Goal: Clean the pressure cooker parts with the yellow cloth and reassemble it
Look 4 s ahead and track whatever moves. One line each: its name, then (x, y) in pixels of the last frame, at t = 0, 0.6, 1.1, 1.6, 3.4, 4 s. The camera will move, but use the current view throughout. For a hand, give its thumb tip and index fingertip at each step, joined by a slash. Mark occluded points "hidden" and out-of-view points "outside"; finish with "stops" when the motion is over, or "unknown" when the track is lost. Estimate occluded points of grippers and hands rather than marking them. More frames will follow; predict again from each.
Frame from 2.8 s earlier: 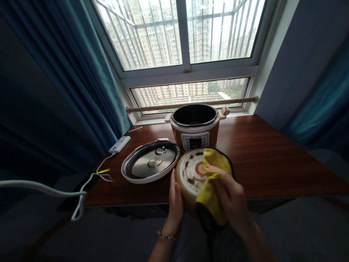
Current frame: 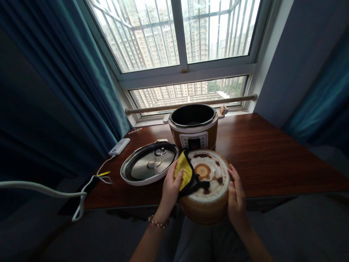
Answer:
yellow cloth with black trim: (187, 173) (192, 204) (196, 186) (193, 169) (202, 211) (218, 192)
left hand: (181, 169)/(178, 161) (205, 221)/(186, 207) (208, 200)/(203, 179) (195, 162)/(193, 151) (205, 214)/(201, 186) (189, 196)/(182, 177)
right hand: (232, 184)/(228, 170) (232, 184)/(228, 170) (231, 184)/(226, 170) (230, 184)/(226, 169) (252, 188)/(244, 170) (206, 213)/(204, 192)

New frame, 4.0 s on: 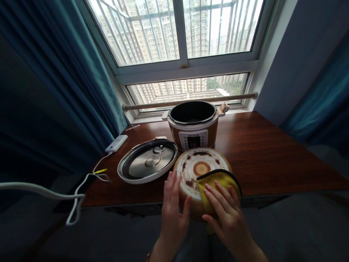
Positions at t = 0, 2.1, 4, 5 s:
right hand: (206, 212)/(204, 191) (213, 185)/(206, 176) unknown

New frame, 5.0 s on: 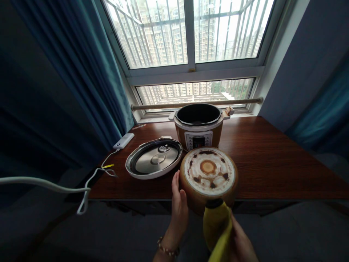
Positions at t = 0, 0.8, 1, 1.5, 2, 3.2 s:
yellow cloth with black trim: hidden hidden (193, 177) (200, 175) (191, 172) (195, 213)

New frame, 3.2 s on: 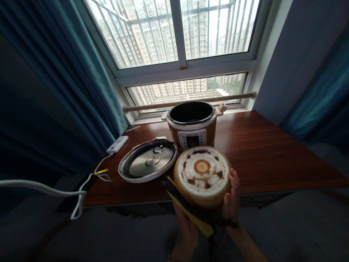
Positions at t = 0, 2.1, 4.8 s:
gold inner pot with black lining: (203, 180) (203, 178) (212, 189)
left hand: (193, 211)/(177, 195) (196, 211)/(176, 200) (189, 211)/(190, 207)
right hand: (228, 194)/(229, 175) (211, 230)/(208, 218) unknown

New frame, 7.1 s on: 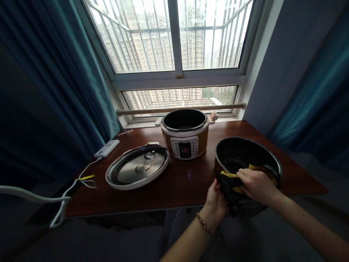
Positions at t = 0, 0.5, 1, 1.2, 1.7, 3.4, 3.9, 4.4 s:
yellow cloth with black trim: (243, 182) (204, 179) (173, 176) (169, 167) (168, 168) hidden (177, 176) (176, 172)
round pressure cooker lid: (138, 166) (138, 166) (138, 166) (137, 167) (138, 168) (155, 199) stops
left hand: (217, 178)/(230, 181) (160, 193)/(163, 189) (104, 185)/(106, 185) (106, 179)/(109, 177) (111, 182)/(109, 180) (122, 219)/(117, 210) (121, 219)/(116, 210) (122, 214)/(118, 208)

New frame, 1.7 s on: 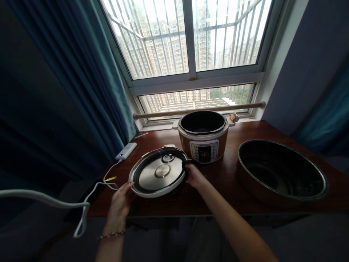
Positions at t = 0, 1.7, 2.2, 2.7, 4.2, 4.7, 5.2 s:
yellow cloth with black trim: (188, 172) hidden (202, 182) (198, 177) hidden (192, 190) (190, 207)
round pressure cooker lid: (159, 172) (180, 206) (179, 206) (181, 206) (185, 208) stops
left hand: (134, 185)/(132, 183) (150, 225)/(143, 215) (149, 225)/(143, 215) (150, 220)/(144, 212) (155, 224)/(148, 217) (155, 224)/(148, 216) (152, 223)/(147, 217)

